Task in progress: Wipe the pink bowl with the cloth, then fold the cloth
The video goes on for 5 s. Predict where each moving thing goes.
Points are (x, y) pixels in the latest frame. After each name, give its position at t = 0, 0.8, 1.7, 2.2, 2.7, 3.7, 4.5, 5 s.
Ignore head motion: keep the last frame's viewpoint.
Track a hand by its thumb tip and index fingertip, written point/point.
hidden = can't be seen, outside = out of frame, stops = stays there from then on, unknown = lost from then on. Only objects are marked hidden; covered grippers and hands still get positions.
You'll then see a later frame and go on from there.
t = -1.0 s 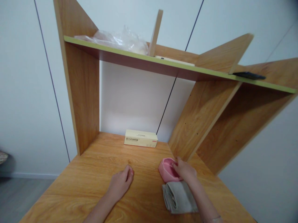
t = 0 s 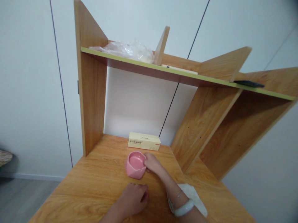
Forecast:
pink bowl: (152, 168) (117, 159) stops
light grey cloth: (190, 198) (190, 198) (148, 183) (118, 181) (110, 183) stops

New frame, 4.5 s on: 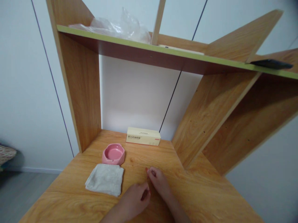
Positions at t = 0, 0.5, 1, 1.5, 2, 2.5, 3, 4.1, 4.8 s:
pink bowl: (114, 154) (114, 154) (114, 154) (122, 159) (139, 171) (139, 172) (138, 170) (140, 168) (140, 167)
light grey cloth: (106, 180) (106, 180) (103, 176) (147, 168) (154, 167) (154, 169) (149, 176) (144, 179) (149, 174)
left hand: (146, 195)/(147, 200) (112, 148)/(112, 152) (107, 150)/(106, 148) (115, 157)/(116, 154) (137, 173)/(136, 171) (141, 184)/(137, 159) (142, 185)/(136, 158) (137, 179)/(133, 155) (139, 176)/(137, 158)
right hand: (147, 169)/(149, 178) (137, 178)/(138, 181) (98, 197)/(103, 186) (158, 173)/(153, 170) (158, 174)/(155, 166) (156, 172)/(154, 167) (152, 181)/(151, 178) (148, 187)/(148, 184) (151, 181)/(150, 179)

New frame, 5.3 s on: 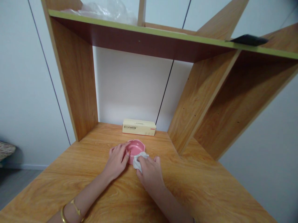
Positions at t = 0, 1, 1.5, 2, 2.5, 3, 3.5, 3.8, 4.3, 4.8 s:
light grey cloth: (139, 161) (144, 155) (143, 157) (141, 158) (140, 157) (141, 156) (144, 154) (145, 155) (142, 159) (144, 162)
left hand: (129, 153)/(132, 144) (132, 155)/(131, 144) (126, 150)/(130, 142) (130, 153)/(133, 147) (129, 152)/(131, 142) (129, 153)/(132, 146) (129, 152)/(131, 147) (129, 152)/(132, 147) (129, 152)/(132, 151) (129, 153)/(131, 148)
right hand: (140, 168)/(138, 165) (144, 162)/(143, 162) (146, 163)/(141, 158) (142, 165)/(138, 161) (141, 164)/(139, 160) (143, 161)/(141, 157) (144, 160)/(142, 155) (146, 161)/(144, 156) (143, 165)/(142, 163) (145, 167)/(144, 167)

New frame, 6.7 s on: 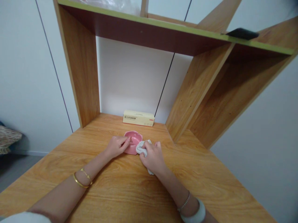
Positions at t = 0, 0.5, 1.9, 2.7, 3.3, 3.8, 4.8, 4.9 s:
left hand: (130, 139)/(128, 147) (126, 133)/(129, 131) (129, 136)/(127, 132) (134, 147)/(130, 130) (134, 146)/(130, 129) (130, 137)/(131, 130) stops

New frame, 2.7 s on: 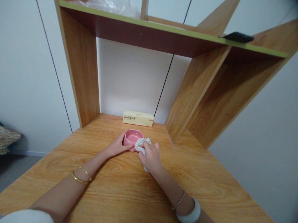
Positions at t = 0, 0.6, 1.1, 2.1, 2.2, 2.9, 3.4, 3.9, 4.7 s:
left hand: (133, 147)/(130, 130) (133, 146)/(130, 130) (129, 137)/(130, 130) (130, 138)/(130, 130) (130, 138)/(130, 130) (129, 137)/(130, 130) (128, 137)/(130, 131) (129, 137)/(130, 130) (130, 139)/(129, 130)
right hand: (141, 151)/(140, 149) (140, 153)/(139, 151) (141, 151)/(140, 149) (142, 151)/(140, 150) (141, 153)/(139, 151) (141, 152)/(140, 150) (141, 154)/(139, 151) (141, 153)/(139, 151) (138, 156)/(136, 154)

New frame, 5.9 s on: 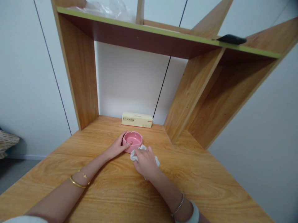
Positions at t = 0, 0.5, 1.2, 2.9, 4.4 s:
pink bowl: (132, 141) (133, 140) (147, 143) (159, 139) (159, 139)
light grey cloth: (139, 154) (129, 168) (131, 168) (149, 155) (163, 156)
left hand: (131, 143)/(127, 131) (131, 143)/(127, 131) (132, 143)/(135, 139) (138, 157)/(142, 150) (130, 154)/(137, 148)
right hand: (137, 160)/(136, 158) (129, 158)/(129, 154) (156, 141)/(154, 138) (159, 156)/(163, 157) (136, 159)/(131, 144)

